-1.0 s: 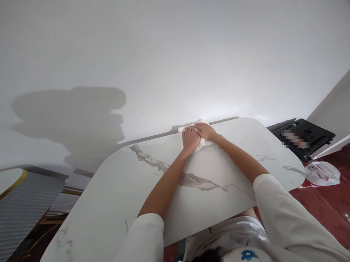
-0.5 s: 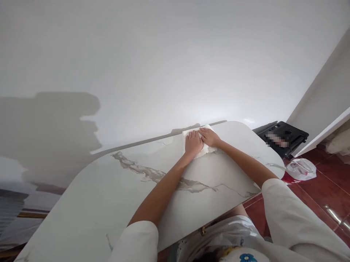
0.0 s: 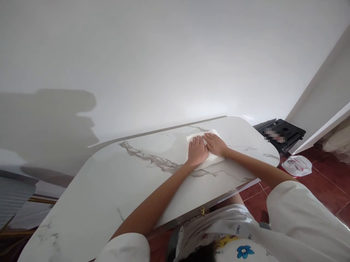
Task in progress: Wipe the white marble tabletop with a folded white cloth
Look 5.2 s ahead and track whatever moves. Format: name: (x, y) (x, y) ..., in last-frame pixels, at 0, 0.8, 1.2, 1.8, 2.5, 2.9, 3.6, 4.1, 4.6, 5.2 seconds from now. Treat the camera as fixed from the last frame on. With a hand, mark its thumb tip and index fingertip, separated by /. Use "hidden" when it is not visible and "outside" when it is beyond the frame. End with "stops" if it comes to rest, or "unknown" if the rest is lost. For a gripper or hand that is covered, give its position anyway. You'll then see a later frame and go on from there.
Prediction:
folded white cloth: (206, 148) (224, 168) (215, 144) (200, 129) (218, 132) (224, 150) (242, 166) (236, 138) (225, 126) (239, 132)
left hand: (204, 145)/(202, 137) (222, 163)/(218, 151) (215, 140)/(212, 133) (201, 126)/(199, 122) (218, 128)/(214, 122) (224, 145)/(220, 136) (244, 162)/(236, 149) (238, 136)/(232, 128) (227, 121)/(222, 116) (241, 128)/(235, 121)
right hand: (207, 143)/(202, 136) (225, 161)/(218, 150) (218, 137)/(212, 132) (204, 123)/(198, 120) (220, 126)/(216, 122) (227, 142)/(222, 135) (245, 159)/(237, 149) (238, 133)/(231, 127) (227, 120)/(222, 117) (241, 126)/(236, 121)

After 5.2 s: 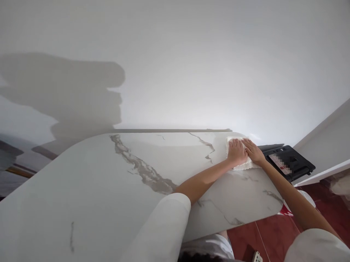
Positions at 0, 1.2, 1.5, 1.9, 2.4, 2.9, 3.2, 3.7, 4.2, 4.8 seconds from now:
folded white cloth: (243, 154) (255, 163) (244, 146) (233, 139) (235, 148) (253, 168) (260, 183) (247, 195) (233, 160) (219, 139)
left hand: (245, 150)/(241, 141) (260, 160)/(255, 149) (248, 143)/(244, 135) (238, 135)/(235, 130) (239, 145)/(235, 136) (258, 166)/(251, 154) (265, 181)/(257, 165) (251, 192)/(248, 173) (236, 157)/(234, 147) (223, 137)/(221, 130)
right hand: (246, 148)/(241, 141) (260, 157)/(253, 148) (249, 141)/(244, 135) (239, 134)/(235, 129) (240, 143)/(236, 136) (258, 163)/(252, 153) (265, 176)/(258, 165) (254, 187)/(250, 172) (238, 154)/(234, 146) (225, 134)/(222, 130)

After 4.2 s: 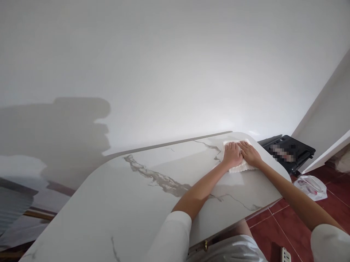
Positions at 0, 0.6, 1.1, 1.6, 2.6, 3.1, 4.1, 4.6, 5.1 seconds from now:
folded white cloth: (238, 156) (222, 140) (218, 147) (236, 167) (218, 183) (206, 152) (204, 165) (222, 191) (209, 206)
left hand: (240, 152)/(237, 144) (225, 137)/(222, 132) (220, 144)/(217, 137) (239, 162)/(232, 152) (218, 179)/(213, 166) (204, 148)/(204, 142) (202, 162)/(199, 153) (221, 185)/(216, 170) (207, 199)/(206, 182)
right hand: (242, 150)/(237, 143) (226, 135)/(222, 131) (223, 141)/(218, 136) (240, 158)/(234, 151) (221, 174)/(215, 164) (208, 147)/(205, 141) (205, 160)/(202, 152) (224, 183)/(218, 169) (212, 198)/(208, 181)

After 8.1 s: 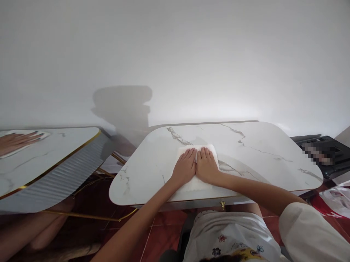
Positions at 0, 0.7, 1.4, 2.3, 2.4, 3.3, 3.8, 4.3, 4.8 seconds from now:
folded white cloth: (197, 167) (201, 134) (190, 135) (184, 167) (181, 173) (174, 145) (173, 133) (162, 143) (153, 173)
left hand: (193, 161)/(197, 150) (199, 130)/(201, 125) (188, 130)/(192, 125) (179, 162)/(184, 150) (176, 168)/(182, 155) (169, 142)/(174, 134) (170, 130)/(175, 125) (159, 140)/(165, 133) (150, 168)/(157, 155)
right hand: (197, 162)/(198, 150) (202, 131)/(203, 126) (190, 131)/(192, 125) (182, 163)/(185, 150) (179, 169)/(182, 155) (171, 143)/(174, 134) (172, 131)/(175, 124) (160, 141)/(165, 132) (150, 170)/(156, 155)

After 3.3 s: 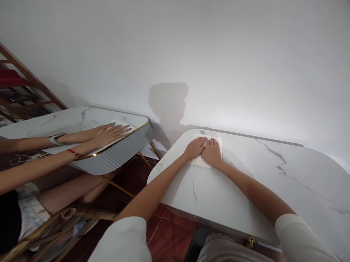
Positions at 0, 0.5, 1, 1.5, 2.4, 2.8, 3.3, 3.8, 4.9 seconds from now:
folded white cloth: (206, 150) (206, 137) (195, 145) (185, 174) (184, 143) (190, 136) (199, 136) (196, 143) (180, 177)
left hand: (202, 146)/(208, 139) (204, 133)/(209, 130) (194, 141)/(199, 136) (184, 168)/(191, 157) (182, 139)/(188, 134) (187, 131)/(191, 127) (198, 131)/(201, 128) (195, 138)/(199, 133) (179, 170)/(185, 158)
right hand: (205, 147)/(208, 139) (206, 135)/(209, 129) (195, 143)/(200, 135) (184, 171)/(191, 157) (184, 138)/(187, 132) (190, 131)/(191, 126) (200, 132)/(202, 127) (196, 139)/(200, 133) (181, 172)/(185, 158)

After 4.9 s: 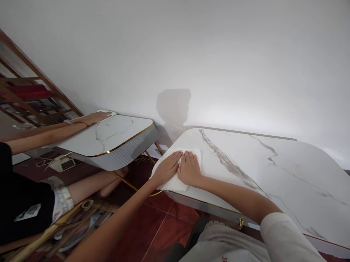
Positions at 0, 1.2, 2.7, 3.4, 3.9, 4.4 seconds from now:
folded white cloth: (179, 169) (203, 134) (196, 168) (216, 156) (214, 138) (223, 136)
left hand: (178, 163)/(183, 153) (202, 131)/(205, 127) (195, 162)/(200, 153) (214, 150)/(218, 143) (213, 134)/(216, 130) (222, 132)/(224, 128)
right hand: (179, 164)/(183, 153) (203, 132)/(204, 126) (197, 164)/(200, 152) (218, 153)/(217, 144) (216, 135)/(215, 130) (224, 133)/(223, 128)

